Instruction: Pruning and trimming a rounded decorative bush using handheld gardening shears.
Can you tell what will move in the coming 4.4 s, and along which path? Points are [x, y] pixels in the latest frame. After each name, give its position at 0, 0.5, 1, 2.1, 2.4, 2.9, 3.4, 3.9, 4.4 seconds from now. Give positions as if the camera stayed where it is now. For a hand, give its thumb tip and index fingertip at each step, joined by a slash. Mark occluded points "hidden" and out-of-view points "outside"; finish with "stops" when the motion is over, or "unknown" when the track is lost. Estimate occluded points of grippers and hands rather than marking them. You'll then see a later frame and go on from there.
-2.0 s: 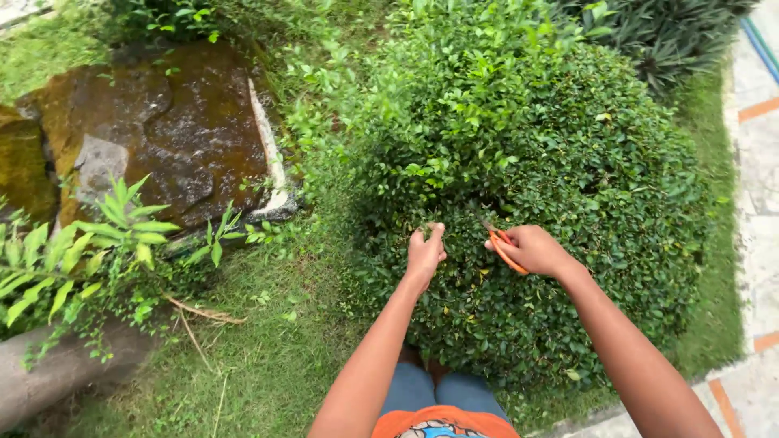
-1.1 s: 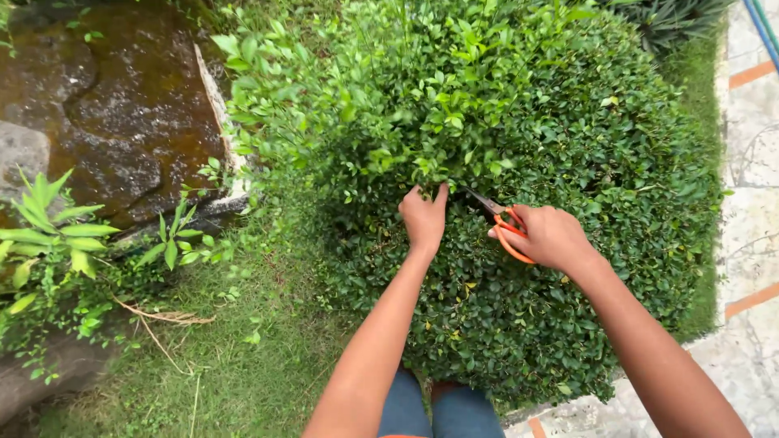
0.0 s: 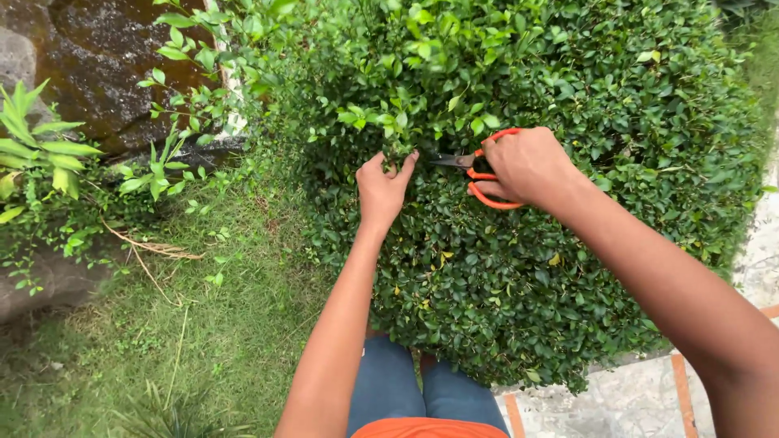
orange-handled garden shears: [478, 165] [460, 166] [476, 168] [470, 149] [464, 152] [470, 163] [482, 242] [447, 318] [357, 395]
small leafy sprig: [394, 136] [397, 139] [384, 134] [398, 129] [399, 130] [400, 140] [415, 198] [390, 258] [336, 326]
left hand: [413, 156]/[409, 158] [413, 160]/[411, 154] [394, 153]/[383, 139] [419, 145]/[412, 141] [419, 145]/[411, 143] [422, 161]/[421, 158] [432, 226]/[430, 216] [411, 294]/[417, 296] [343, 359]/[336, 349]
right hand: [475, 189]/[506, 161] [467, 188]/[489, 169] [467, 198]/[506, 167] [470, 175]/[503, 154] [465, 163]/[485, 151] [455, 196]/[503, 165] [462, 252]/[499, 255] [436, 317]/[434, 327] [346, 397]/[343, 398]

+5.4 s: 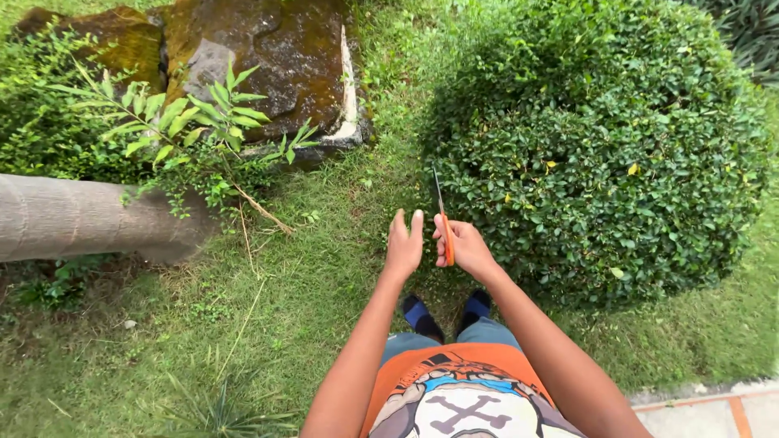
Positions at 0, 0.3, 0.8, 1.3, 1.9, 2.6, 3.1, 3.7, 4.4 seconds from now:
orange-handled garden shears: [446, 229] [444, 226] [479, 213] [565, 174] [618, 151] [614, 108] [604, 95] [590, 73] [563, 78]
left hand: [418, 213]/[398, 209] [448, 231]/[449, 229] [494, 219]/[484, 221] [586, 180]/[566, 176] [650, 153]/[619, 150] [571, 88]/[562, 92] [549, 69]/[548, 64] [523, 65]/[517, 65] [529, 69]/[519, 68]
right hand: [439, 218]/[436, 239] [435, 226]/[433, 243] [475, 220]/[464, 222] [562, 171]/[548, 183] [616, 150]/[603, 162] [609, 109]/[603, 117] [596, 100]/[604, 101] [585, 84]/[601, 70] [556, 85]/[569, 61]

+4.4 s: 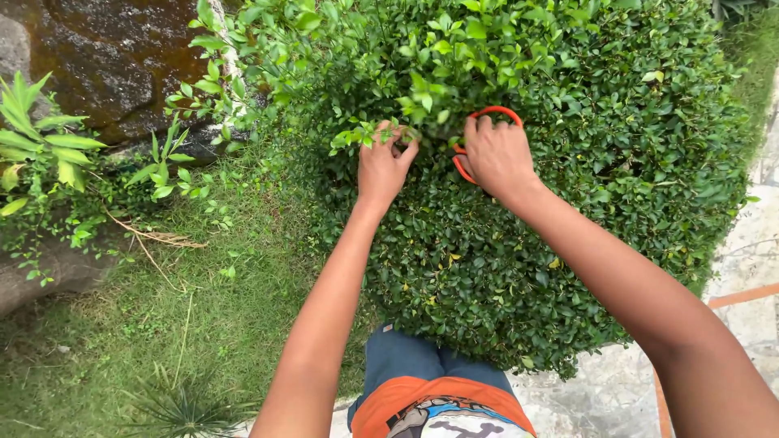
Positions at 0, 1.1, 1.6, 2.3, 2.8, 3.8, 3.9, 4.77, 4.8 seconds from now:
orange-handled garden shears: [469, 146] [473, 163] [486, 165] [469, 147] [465, 145] [521, 197] [526, 194] [520, 187] [518, 186]
bunch of long leafy shoots: [422, 103] [377, 122] [396, 111] [415, 107] [419, 95] [451, 119] [456, 115] [463, 122] [463, 120]
left hand: [416, 141]/[404, 134] [396, 147]/[402, 142] [418, 141]/[417, 123] [419, 131]/[414, 126] [417, 131]/[414, 128] [443, 159]/[439, 164] [455, 161]/[451, 155] [457, 168]/[449, 153] [457, 169]/[448, 153]
right hand: [460, 156]/[478, 119] [460, 185]/[499, 157] [474, 186]/[511, 157] [474, 140]/[488, 130] [473, 147]/[473, 149] [499, 222]/[545, 194] [505, 218]/[547, 188] stops

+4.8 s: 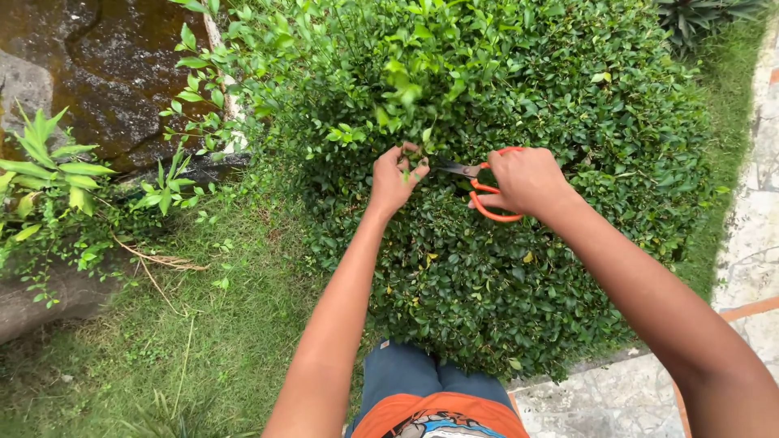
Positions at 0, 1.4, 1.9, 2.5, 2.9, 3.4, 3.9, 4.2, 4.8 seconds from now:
orange-handled garden shears: [480, 178] [469, 175] [501, 167] [476, 154] [455, 154] [461, 165] [501, 165] [491, 159] [464, 160]
bunch of long leafy shoots: [405, 107] [405, 105] [412, 97] [403, 100] [405, 102] [400, 96] [414, 92] [413, 91] [410, 98]
left hand: [426, 168]/[417, 154] [407, 154]/[403, 145] [425, 150]/[416, 142] [412, 142]/[410, 140] [410, 146]/[411, 145] [405, 148]/[401, 152] [435, 136]/[427, 126] [428, 136]/[421, 133] [427, 148]/[421, 150]
right hand: [470, 209]/[507, 173] [460, 205]/[501, 175] [490, 194]/[530, 163] [466, 183]/[503, 151] [452, 180]/[476, 148] [451, 192]/[488, 160] [487, 188]/[529, 159] [483, 187]/[521, 155] [465, 183]/[490, 162]

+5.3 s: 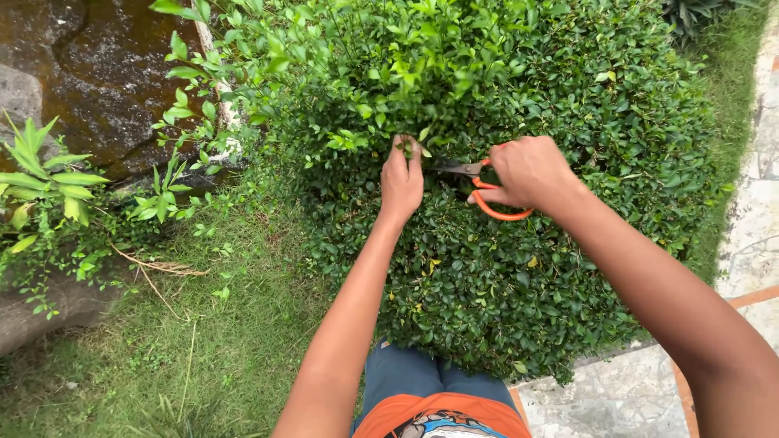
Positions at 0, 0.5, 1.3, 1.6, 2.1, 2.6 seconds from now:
orange-handled garden shears: [482, 175] [515, 160] [487, 160] [493, 160] [517, 175] [512, 245]
bunch of long leafy shoots: [413, 97] [427, 90] [428, 95] [420, 84] [418, 104] [443, 166]
left hand: [414, 145]/[413, 143] [448, 138]/[440, 133] [447, 149]/[447, 147] [440, 140]/[435, 144] [443, 157]/[449, 171] [470, 225]/[477, 238]
right hand: [471, 205]/[513, 172] [502, 186]/[547, 158] [487, 179]/[511, 154] [483, 201]/[527, 159] [502, 210]/[544, 178] [502, 248]/[527, 255]

